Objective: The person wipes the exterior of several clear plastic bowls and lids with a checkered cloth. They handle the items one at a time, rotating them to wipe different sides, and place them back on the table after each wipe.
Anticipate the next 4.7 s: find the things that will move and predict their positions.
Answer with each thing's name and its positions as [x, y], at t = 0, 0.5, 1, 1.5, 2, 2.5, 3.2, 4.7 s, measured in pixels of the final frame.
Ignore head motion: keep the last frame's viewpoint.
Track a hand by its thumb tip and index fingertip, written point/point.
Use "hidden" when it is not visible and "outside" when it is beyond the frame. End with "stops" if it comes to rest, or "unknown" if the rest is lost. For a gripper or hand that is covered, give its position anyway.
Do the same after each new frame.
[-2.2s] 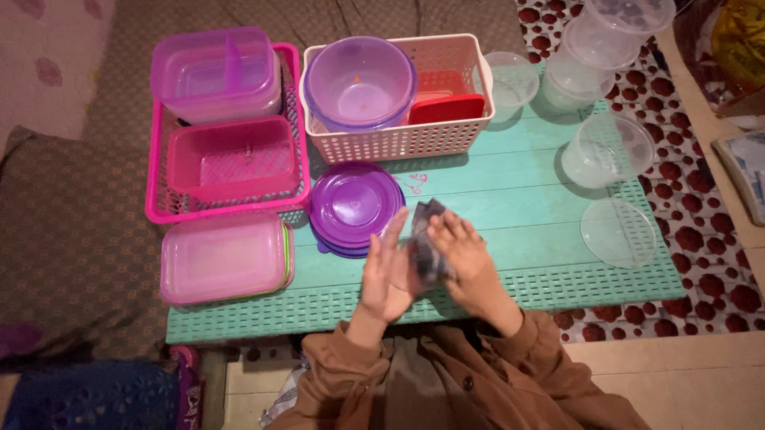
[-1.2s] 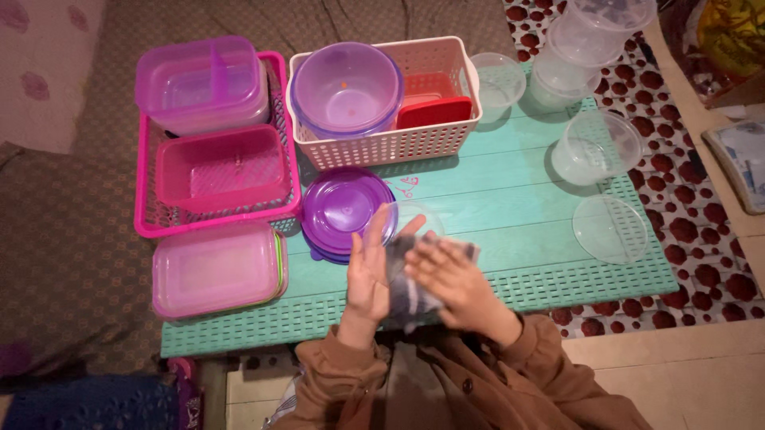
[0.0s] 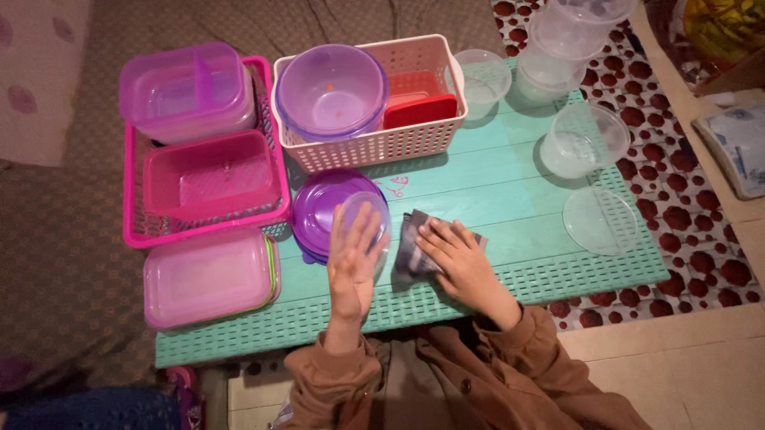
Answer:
clear round plastic lid: [362, 235] [483, 262] [607, 225] [600, 212] [604, 219] stops
clear plastic bowl: [479, 84] [479, 84] [479, 84] [479, 84] [479, 84] [479, 84] [483, 81] [427, 265]
clear round plastic lid: [480, 75] [480, 75] [480, 75] [480, 75] [480, 75] [480, 75] [487, 70] [434, 266]
left hand: [353, 250]/[341, 203] [504, 305]/[522, 272] [591, 261]/[619, 254] [581, 243]/[615, 230] [593, 225]/[615, 202] [458, 240]/[464, 215] [500, 104]/[504, 84] [437, 322]/[379, 214]
right hand: [431, 273]/[418, 239] [542, 249]/[513, 215] [650, 226]/[653, 212] [641, 210]/[653, 201] [641, 165]/[659, 144] [475, 112]/[495, 76] [494, 79]/[530, 40] [451, 231]/[445, 211]

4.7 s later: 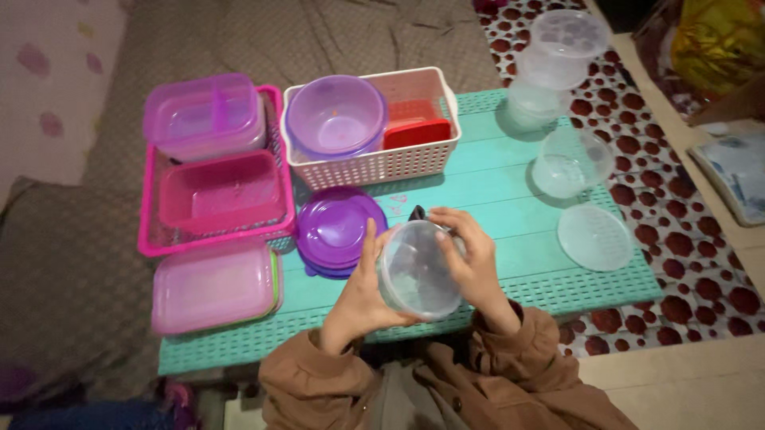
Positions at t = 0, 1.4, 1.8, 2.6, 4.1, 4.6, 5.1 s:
checkered cloth: [421, 245] [421, 245] [421, 245] [421, 245] [403, 293] [414, 286] [413, 293]
clear plastic bowl: [420, 272] [396, 244] [379, 213] [363, 181] [406, 278] stops
clear round plastic lid: [424, 268] [453, 196] [466, 215] [459, 213] stops
left hand: [426, 319]/[374, 217] [408, 281]/[354, 217] [403, 254]/[331, 192] [380, 217]/[312, 168] [405, 308]/[379, 262] [409, 311]/[379, 256] [400, 307]/[378, 256]
right hand: [439, 235]/[435, 217] [499, 205]/[482, 205] [490, 193]/[501, 192] [346, 383]/[344, 376] [410, 314]/[394, 302] [426, 303]/[404, 284] [430, 315]/[404, 290]

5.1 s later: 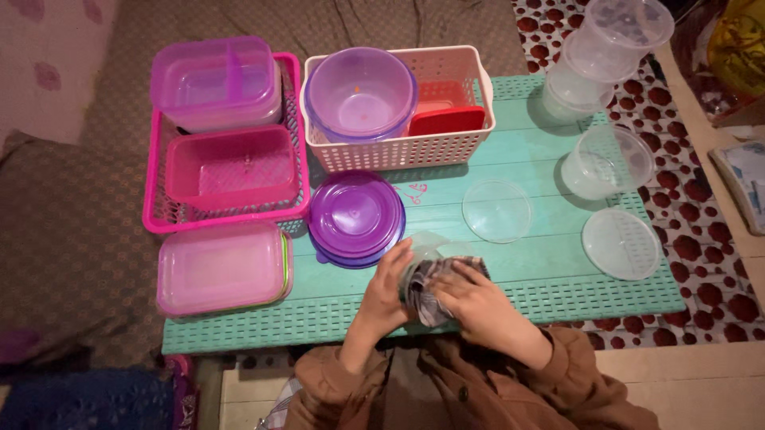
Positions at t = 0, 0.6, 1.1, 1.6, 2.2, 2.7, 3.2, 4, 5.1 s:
checkered cloth: [440, 288] [422, 289] [434, 267] [413, 283] stops
clear plastic bowl: [428, 275] [420, 267] [427, 256] [405, 262] stops
left hand: [429, 303]/[411, 251] [399, 296]/[397, 239] [406, 299]/[396, 239] [380, 283]/[389, 240] [371, 275]/[391, 238] [363, 262]/[396, 249] [387, 277]/[391, 232] [377, 272]/[388, 231] [363, 262]/[391, 233]
right hand: [458, 314]/[434, 287] [428, 326]/[414, 309] [425, 305]/[418, 288] [428, 313]/[413, 294] [434, 308]/[416, 291] [425, 315]/[408, 298] [434, 320]/[412, 302] [423, 321]/[406, 308] [433, 312]/[413, 290]

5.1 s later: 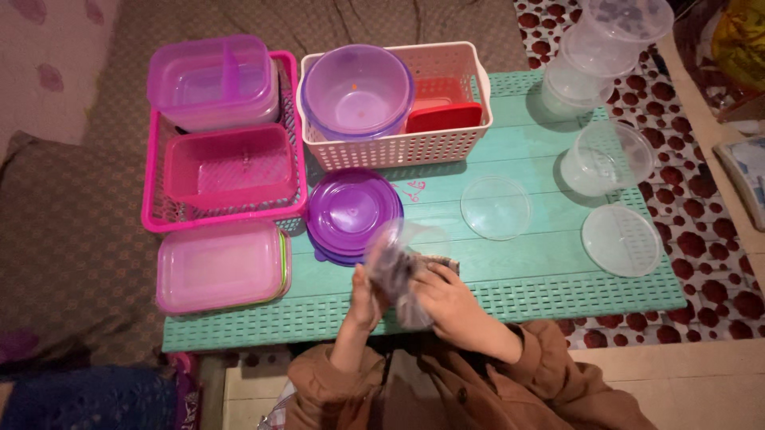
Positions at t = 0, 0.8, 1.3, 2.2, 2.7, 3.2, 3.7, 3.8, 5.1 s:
checkered cloth: [410, 284] [419, 268] [406, 276] [423, 265] [418, 284] [441, 248] [430, 253] [424, 275] [461, 226]
clear plastic bowl: [406, 259] [410, 266] [406, 270] [405, 270] [405, 264] [402, 245] [427, 269] [419, 281] [425, 252]
left hand: [359, 261]/[388, 232] [376, 266]/[393, 227] [368, 262]/[397, 248] [369, 261]/[391, 236] [366, 266]/[393, 230] [365, 250]/[380, 238] [402, 266]/[407, 258] [398, 267]/[404, 254] [405, 269]/[410, 249]
right hand: [431, 311]/[411, 289] [426, 311]/[415, 290] [412, 302]/[398, 284] [429, 281]/[426, 273] [426, 317]/[412, 302] [446, 254]/[442, 234] [435, 304]/[433, 261] [421, 318]/[416, 274] [476, 229]/[464, 219]

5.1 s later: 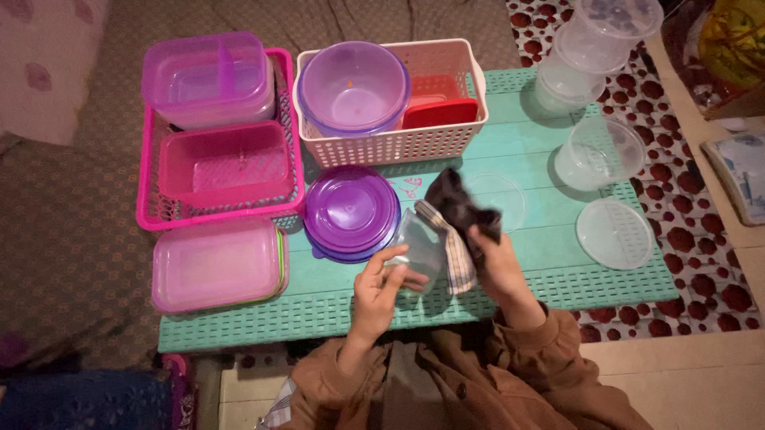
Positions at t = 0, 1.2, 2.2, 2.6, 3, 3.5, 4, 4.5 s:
checkered cloth: [457, 225] [452, 229] [437, 242] [414, 257] [413, 254] [458, 245] [417, 254] [433, 233]
clear plastic bowl: [422, 251] [414, 253] [420, 245] [407, 245] [403, 241] [430, 263] [409, 241] [420, 254]
left hand: [402, 268]/[407, 248] [404, 275]/[379, 233] [401, 272]/[397, 235] [386, 269]/[385, 236] [378, 255]/[383, 229] [388, 257]/[398, 234] [374, 250]/[384, 226] [388, 247]/[395, 228]
right hand: [471, 227]/[459, 217] [516, 223]/[493, 194] [426, 277]/[432, 235] [416, 289]/[415, 277] [412, 299]/[404, 278] [486, 263]/[462, 236] [411, 296]/[399, 275] [429, 270]/[434, 236]

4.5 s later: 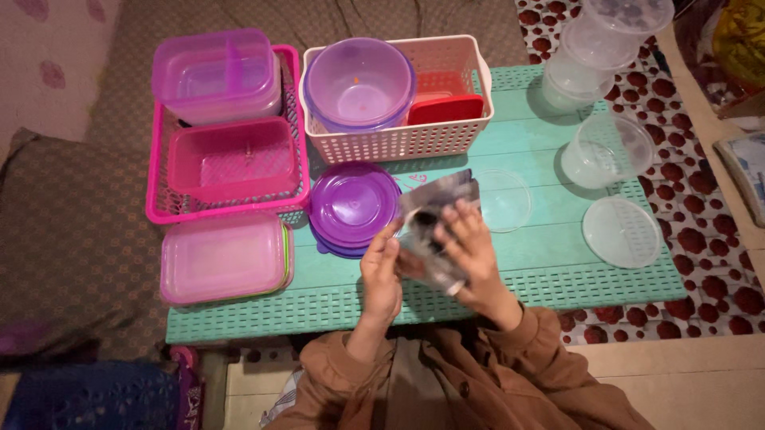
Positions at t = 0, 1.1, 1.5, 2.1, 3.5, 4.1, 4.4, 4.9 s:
checkered cloth: [436, 227] [440, 231] [418, 253] [436, 230] [438, 230] [462, 249] [435, 239] [440, 248]
clear plastic bowl: [424, 248] [421, 251] [407, 236] [421, 261] [427, 252] [411, 242] [425, 259] [407, 241]
left hand: [392, 241]/[399, 222] [391, 251]/[397, 232] [373, 245]/[388, 235] [399, 250]/[408, 240] [406, 257]/[419, 249] [369, 241]/[392, 233] [401, 261]/[414, 252] [379, 246]/[398, 244]
right hand: [432, 264]/[437, 229] [451, 274]/[447, 221] [407, 300]/[399, 270] [422, 286]/[421, 249] [458, 274]/[439, 231] [444, 279]/[445, 254] [440, 285]/[431, 247] [432, 304]/[430, 264]

